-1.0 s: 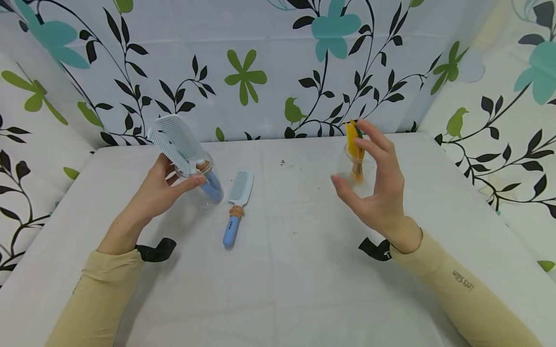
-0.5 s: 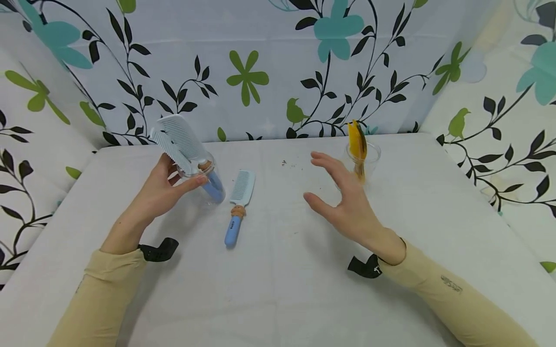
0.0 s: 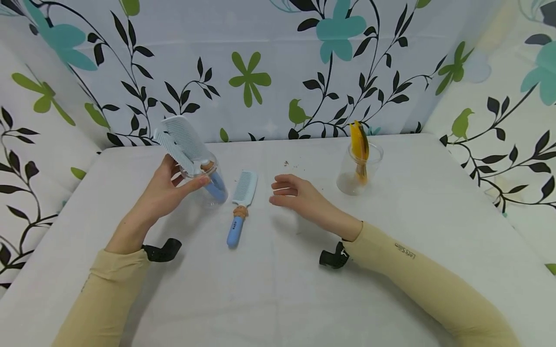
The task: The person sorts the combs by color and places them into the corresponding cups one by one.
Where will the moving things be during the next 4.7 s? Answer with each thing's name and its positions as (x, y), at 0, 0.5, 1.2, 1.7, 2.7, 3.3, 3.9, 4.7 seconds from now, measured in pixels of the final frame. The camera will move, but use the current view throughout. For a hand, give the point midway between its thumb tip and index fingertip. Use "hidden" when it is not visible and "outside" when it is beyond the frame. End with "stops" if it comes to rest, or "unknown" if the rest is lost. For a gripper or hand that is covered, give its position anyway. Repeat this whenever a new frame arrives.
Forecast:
light blue comb with blue handle and bear ornament: (241, 206) (241, 206) (237, 208) (235, 207) (236, 197) (236, 174) (236, 156) (220, 131)
right hand: (268, 187) (254, 185) (240, 185) (232, 185) (233, 175) (241, 148) (244, 137) (232, 121)

